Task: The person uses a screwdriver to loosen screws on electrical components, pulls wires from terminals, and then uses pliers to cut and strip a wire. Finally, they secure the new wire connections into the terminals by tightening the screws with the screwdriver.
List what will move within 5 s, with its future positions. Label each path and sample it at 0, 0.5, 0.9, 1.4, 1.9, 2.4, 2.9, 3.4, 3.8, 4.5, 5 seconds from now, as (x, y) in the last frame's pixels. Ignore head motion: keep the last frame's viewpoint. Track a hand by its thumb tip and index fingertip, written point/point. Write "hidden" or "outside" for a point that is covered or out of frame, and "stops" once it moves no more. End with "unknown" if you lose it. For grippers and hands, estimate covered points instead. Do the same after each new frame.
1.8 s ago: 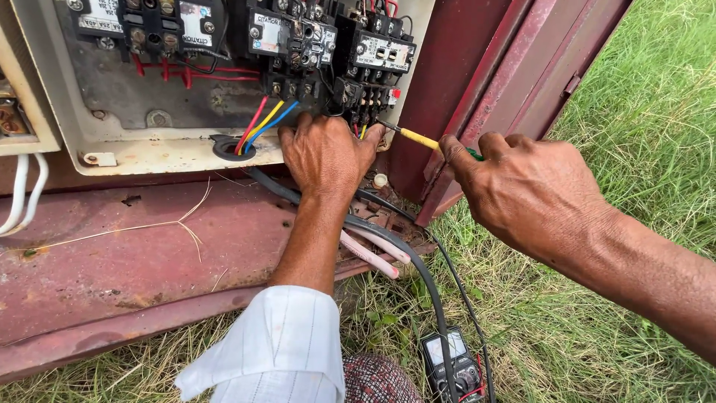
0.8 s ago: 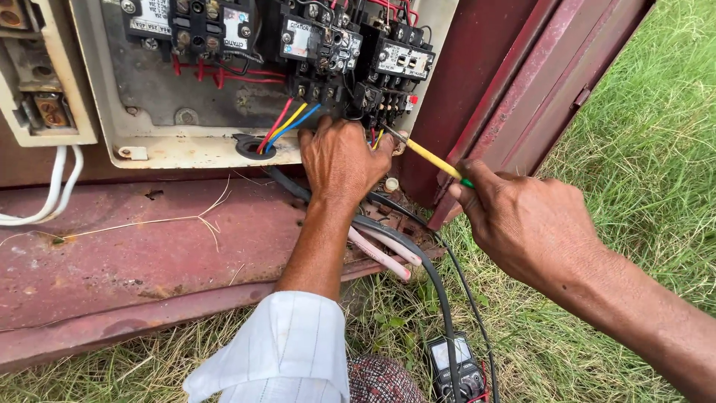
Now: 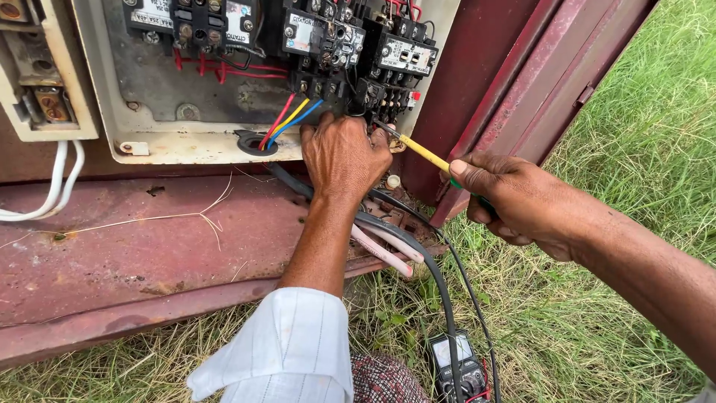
screwdriver with yellow shaft and green handle: (442, 165) (440, 158) (444, 164) (454, 168) (450, 151) (450, 166) (467, 146) (465, 142) (466, 126) (462, 144) (462, 140)
left hand: (381, 136)/(360, 141) (375, 132)/(362, 139) (375, 130)/(362, 139) (391, 135)/(361, 142) (387, 134)/(360, 139) (387, 132)/(358, 134) (402, 122)/(359, 134) (403, 120)/(360, 133) (404, 122)/(359, 137) (404, 120)/(358, 141) (403, 115)/(359, 142)
right hand: (454, 165)/(449, 178) (446, 175)/(474, 164) (443, 176)/(462, 166) (459, 188)/(463, 167) (470, 173)/(467, 142) (459, 184)/(477, 182) (475, 159)/(481, 152) (471, 157)/(478, 146) (474, 140)/(507, 143) (468, 157)/(483, 156) (463, 160)/(473, 150)

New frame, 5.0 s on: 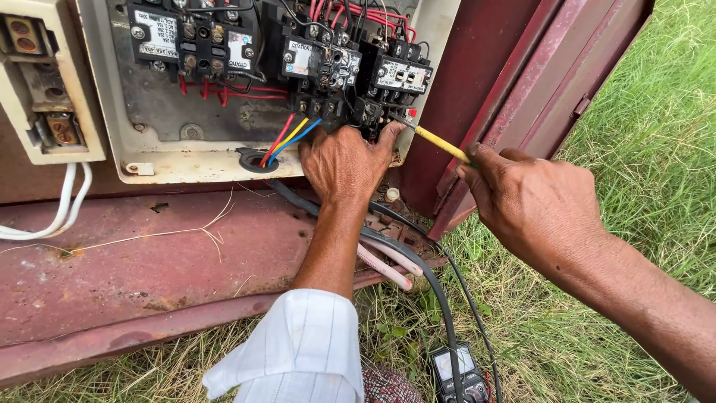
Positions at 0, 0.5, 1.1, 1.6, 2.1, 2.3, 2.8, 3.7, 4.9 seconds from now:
screwdriver with yellow shaft and green handle: (459, 153) (459, 150) (451, 163) (446, 160) (443, 143) (450, 150) (462, 144) (457, 118) (465, 154)
left hand: (401, 128)/(358, 154) (401, 127)/(360, 141) (399, 135)/(360, 154) (396, 133)/(358, 151) (389, 128)/(359, 152) (391, 127)/(360, 144) (405, 125)/(359, 158) (398, 113)/(359, 157) (423, 155)/(403, 152)
right hand: (459, 173)/(470, 163) (465, 169)/(497, 169) (454, 180)/(465, 166) (449, 181)/(456, 159) (462, 161)/(457, 126) (455, 174)/(488, 166) (466, 159)/(480, 152) (465, 140)/(498, 121) (470, 168)/(486, 160)

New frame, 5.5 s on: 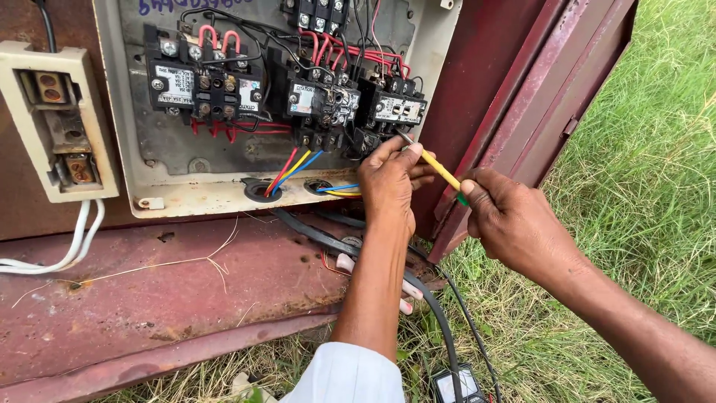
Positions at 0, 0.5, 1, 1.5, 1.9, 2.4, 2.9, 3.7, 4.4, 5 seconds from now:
screwdriver with yellow shaft and green handle: (452, 181) (455, 156) (456, 159) (448, 177) (415, 213) (359, 217) (349, 269) hidden hidden hidden
pliers with pink handles: (350, 262) (350, 262) (350, 262) (350, 262) (350, 262) (350, 262) (350, 262) (222, 272) (249, 290) (257, 292)
left hand: (417, 146)/(414, 138) (416, 130)/(414, 127) (416, 132)/(411, 128) (410, 149)/(412, 141) (399, 175)/(399, 170) (338, 190)/(343, 181) (304, 246)/(302, 263) (292, 235)/(278, 234) (310, 258)/(296, 254) (311, 283)/(309, 245)
right hand: (464, 184)/(462, 182) (477, 176)/(489, 158) (458, 176)/(477, 167) (441, 190)/(460, 180) (400, 226)/(417, 215) (354, 246)/(371, 223) (344, 288)/(363, 271) (321, 285)/(311, 269) (304, 286)/(298, 275) (312, 281)/(302, 270)

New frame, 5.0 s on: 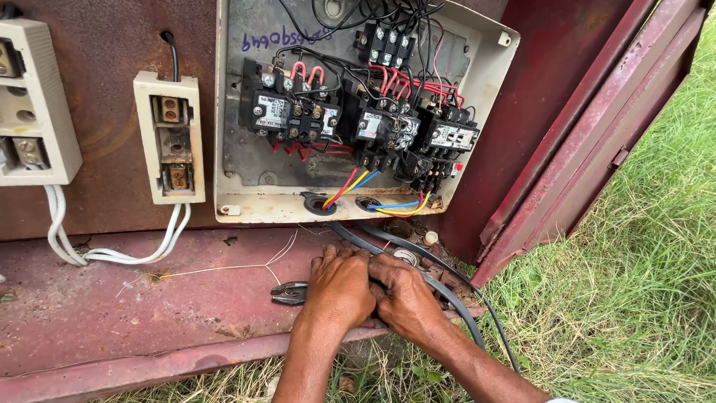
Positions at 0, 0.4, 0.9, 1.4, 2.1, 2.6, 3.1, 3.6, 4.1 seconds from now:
screwdriver with yellow shaft and green handle: hidden (384, 275) hidden hidden hidden hidden (397, 276) (415, 252) (436, 223)
pliers with pink handles: (319, 293) (319, 289) (321, 290) (320, 289) (317, 293) (315, 295) (341, 286) stops
left hand: (364, 289)/(362, 253) (363, 284)/(363, 264) (368, 278)/(364, 262) (368, 279)/(363, 265) (373, 281)/(360, 252) (372, 284)/(366, 264) (382, 262)/(392, 244) (402, 225)/(422, 197) (419, 214)/(424, 197)
right hand: (365, 288)/(355, 276) (378, 278)/(367, 267) (384, 277)/(381, 275) (382, 280)/(386, 272) (390, 281)/(389, 270) (392, 281)/(391, 274) (428, 254)/(427, 241) (390, 290)/(393, 284) (435, 238)/(434, 213)

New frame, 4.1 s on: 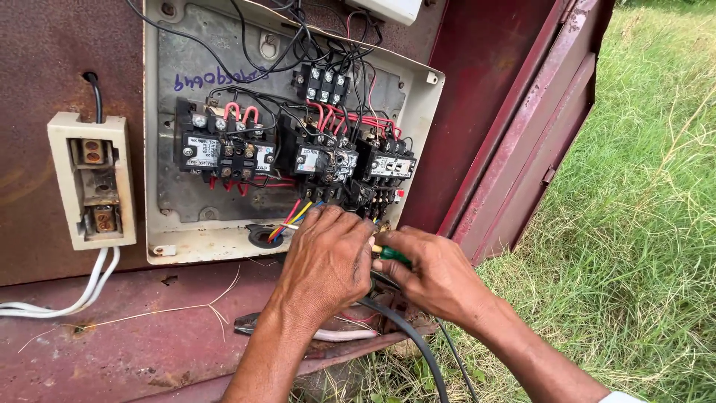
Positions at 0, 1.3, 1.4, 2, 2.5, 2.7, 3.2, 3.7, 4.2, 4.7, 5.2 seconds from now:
screwdriver with yellow shaft and green handle: (380, 251) (494, 213) (494, 212) (491, 207) (490, 205) (489, 203) (489, 204) (488, 207) (487, 199) (488, 201) (467, 223)
left hand: (362, 244)/(367, 226) (471, 218)/(470, 186) (471, 215)/(470, 184) (469, 209)/(465, 182) (465, 208)/(463, 182) (465, 208)/(462, 180) (469, 204)/(464, 180) (469, 201)/(462, 185) (468, 199)/(461, 185) (473, 201)/(457, 180) (459, 230)/(445, 192)
right hand: (380, 265)/(378, 241) (503, 234)/(512, 209) (504, 234)/(509, 210) (500, 227)/(504, 203) (502, 224)/(497, 199) (504, 224)/(497, 198) (505, 224)/(497, 198) (492, 214)/(498, 207) (493, 219)/(494, 195) (488, 215)/(503, 205) (474, 242)/(487, 222)

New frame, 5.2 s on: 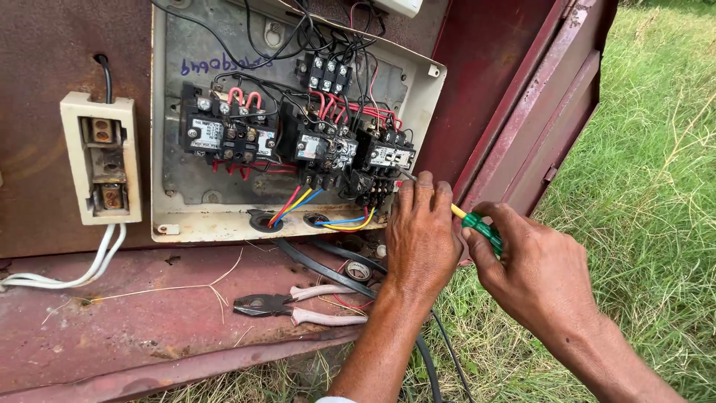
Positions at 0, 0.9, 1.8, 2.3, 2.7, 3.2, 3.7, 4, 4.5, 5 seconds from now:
screwdriver with yellow shaft and green handle: (462, 215) (437, 211) (438, 210) (440, 215) (444, 223) (445, 217) (449, 216) (451, 215) (449, 213) (446, 219)
left hand: (455, 222)/(443, 184) (411, 193)/(405, 179) (412, 190)/(394, 177) (416, 194)/(388, 176) (421, 199)/(396, 178) (421, 197)/(405, 178) (420, 196)/(403, 174) (422, 193)/(404, 174) (421, 191)/(403, 174) (422, 197)/(408, 183)
right hand: (468, 234)/(482, 214) (448, 236)/(458, 213) (433, 226)/(464, 218) (435, 226)/(469, 236) (446, 240)/(465, 229) (451, 241)/(464, 217) (455, 239)/(471, 221) (460, 238)/(475, 224) (447, 230)/(483, 227) (443, 232)/(467, 233)

